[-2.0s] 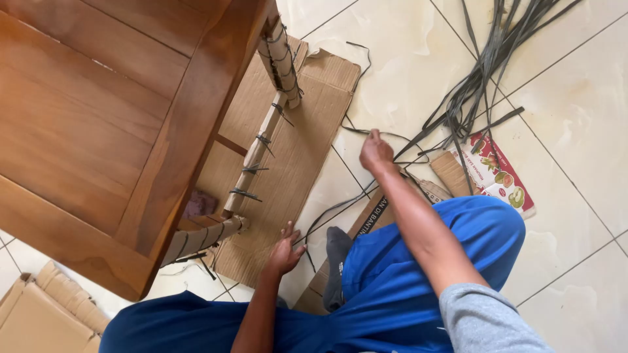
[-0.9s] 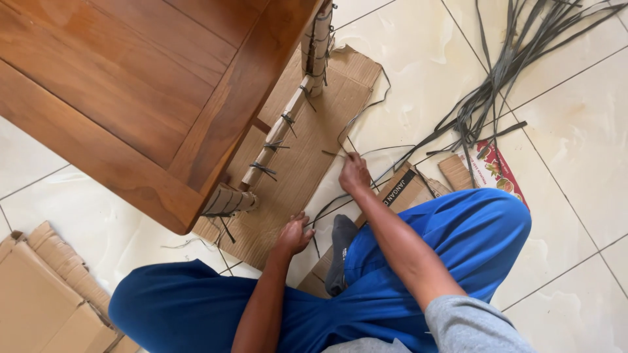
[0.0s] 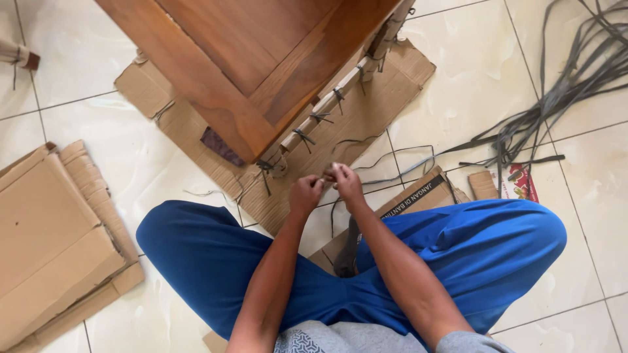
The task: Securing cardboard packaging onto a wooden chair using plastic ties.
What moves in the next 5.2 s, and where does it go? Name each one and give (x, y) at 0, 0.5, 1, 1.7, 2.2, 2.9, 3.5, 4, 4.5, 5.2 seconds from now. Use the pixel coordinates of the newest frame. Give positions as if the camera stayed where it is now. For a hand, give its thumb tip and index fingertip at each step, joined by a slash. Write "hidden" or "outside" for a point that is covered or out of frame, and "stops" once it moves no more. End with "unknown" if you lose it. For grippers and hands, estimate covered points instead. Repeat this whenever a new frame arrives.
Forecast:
thin black plastic tie: (336, 152) (297, 157) (269, 171) (271, 166) (262, 172) (260, 187) (261, 184) (252, 187) (253, 190) (258, 182)
left hand: (322, 180)/(320, 180) (268, 185)/(263, 181) (250, 152)/(263, 151) (255, 151)/(256, 146) (254, 171)/(252, 173) (271, 177)/(272, 181) (274, 186)/(272, 184) (263, 183)/(262, 180) (262, 186)/(263, 181) (265, 176)/(266, 180)
right hand: (333, 166)/(328, 168) (301, 162)/(296, 161) (287, 171)/(285, 163) (297, 173)/(299, 173) (289, 167)/(288, 170) (270, 192)/(269, 193) (266, 179)/(273, 177) (265, 182)/(266, 177) (266, 186)/(260, 178) (268, 180)/(270, 178)

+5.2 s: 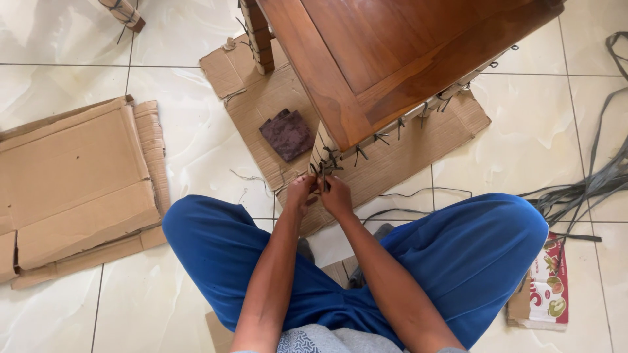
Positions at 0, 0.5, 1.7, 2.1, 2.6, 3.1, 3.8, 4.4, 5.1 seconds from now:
left hand: (313, 175)/(314, 179) (313, 180)/(314, 177) (305, 165)/(302, 165) (304, 176)/(308, 169) (319, 184)/(318, 181) (319, 189)/(320, 191) (308, 179)/(304, 180) (311, 176)/(313, 179) (311, 177)/(312, 180)
right hand: (319, 178)/(320, 177) (320, 180)/(320, 176) (328, 188)/(331, 186) (332, 186)/(336, 185) (319, 194)/(321, 196) (317, 181)/(323, 182) (320, 184)/(314, 177) stops

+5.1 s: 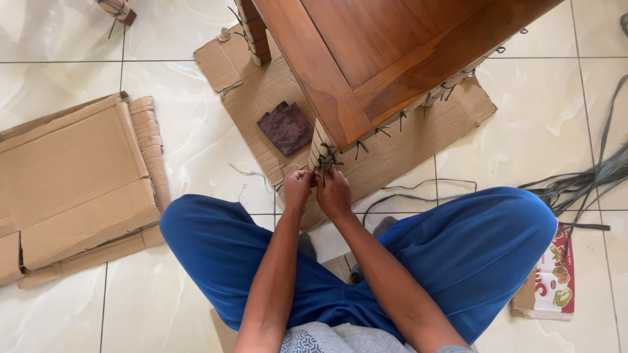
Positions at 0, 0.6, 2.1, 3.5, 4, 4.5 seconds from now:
thin black plastic tie: (318, 173) (319, 171) (323, 157) stops
left hand: (311, 171)/(312, 174) (312, 173)/(310, 171) (323, 175)/(307, 159) (325, 153)/(306, 154) (330, 170)/(317, 169) (361, 184)/(358, 183)
right hand: (318, 176)/(317, 174) (317, 175)/(319, 171) (372, 154)/(365, 154) (401, 198)/(405, 177) (401, 195)/(407, 184) (387, 192)/(392, 176)

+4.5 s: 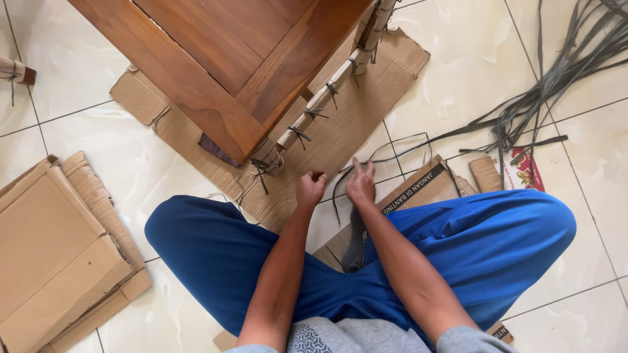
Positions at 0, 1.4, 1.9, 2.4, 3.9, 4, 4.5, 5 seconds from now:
thin black plastic tie: (392, 141) (396, 133) (344, 166) (315, 161) (294, 184) (294, 184) (298, 184) (278, 175)
left hand: (324, 174)/(322, 174) (328, 177)/(326, 176) (321, 170)/(319, 170) (311, 173)/(314, 177) (276, 147)/(284, 147) (276, 146)/(283, 145) (270, 152)/(271, 148) (266, 175)/(263, 177)
right hand: (353, 174)/(353, 157) (369, 158)/(370, 139) (348, 160)/(345, 151) (321, 166)/(322, 162) (294, 141)/(298, 138) (295, 141)/(299, 136) (300, 150)/(306, 139) (297, 176)/(297, 176)

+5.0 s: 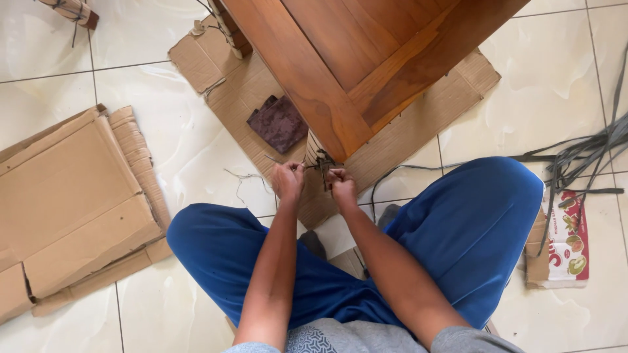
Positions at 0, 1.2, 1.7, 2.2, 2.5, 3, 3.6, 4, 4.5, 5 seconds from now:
thin black plastic tie: (311, 167) (303, 185) (303, 182) (300, 183) (300, 183) (302, 181) (304, 178) (299, 184) stops
left hand: (302, 164)/(298, 166) (304, 188)/(302, 185) (300, 185)/(301, 185) (295, 188)/(294, 186) (299, 185)/(297, 185) (302, 176)/(306, 178) (304, 185)/(304, 177) (295, 186)/(294, 182) (283, 178)/(281, 179) (283, 173)/(281, 174)
right hand: (330, 172)/(328, 171) (305, 189)/(306, 187) (304, 180)/(305, 181) (307, 185)/(307, 181) (302, 188)/(302, 183) (304, 185)/(305, 184) (306, 185)/(305, 184) (309, 188)/(308, 182) (312, 190)/(315, 186) (311, 195)/(312, 191)

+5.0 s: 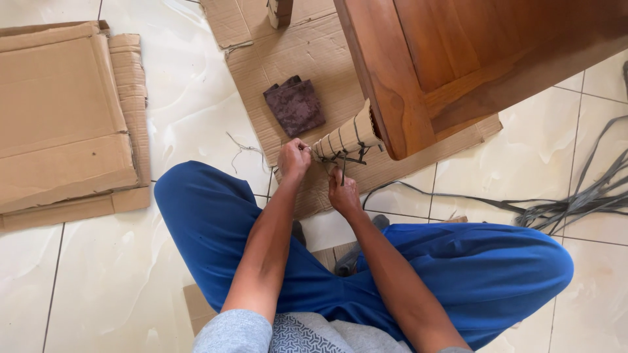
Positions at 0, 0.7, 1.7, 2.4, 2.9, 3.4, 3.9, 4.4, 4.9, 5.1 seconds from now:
left hand: (308, 148)/(305, 148) (326, 168)/(326, 166) (322, 170)/(318, 175) (324, 160)/(327, 164) (323, 161)/(323, 165) (323, 160)/(320, 163) (326, 165)/(325, 161) (322, 158)/(322, 155) (321, 152)/(320, 150) (320, 152)/(320, 149)
right hand: (330, 177)/(333, 173) (329, 180)/(330, 181) (330, 168)/(329, 164) (331, 165)/(333, 162) (329, 164)/(331, 163) (330, 167)/(329, 164) (333, 168)/(331, 163) (330, 171)/(331, 170) (333, 174)/(335, 171) (332, 176)/(333, 174)

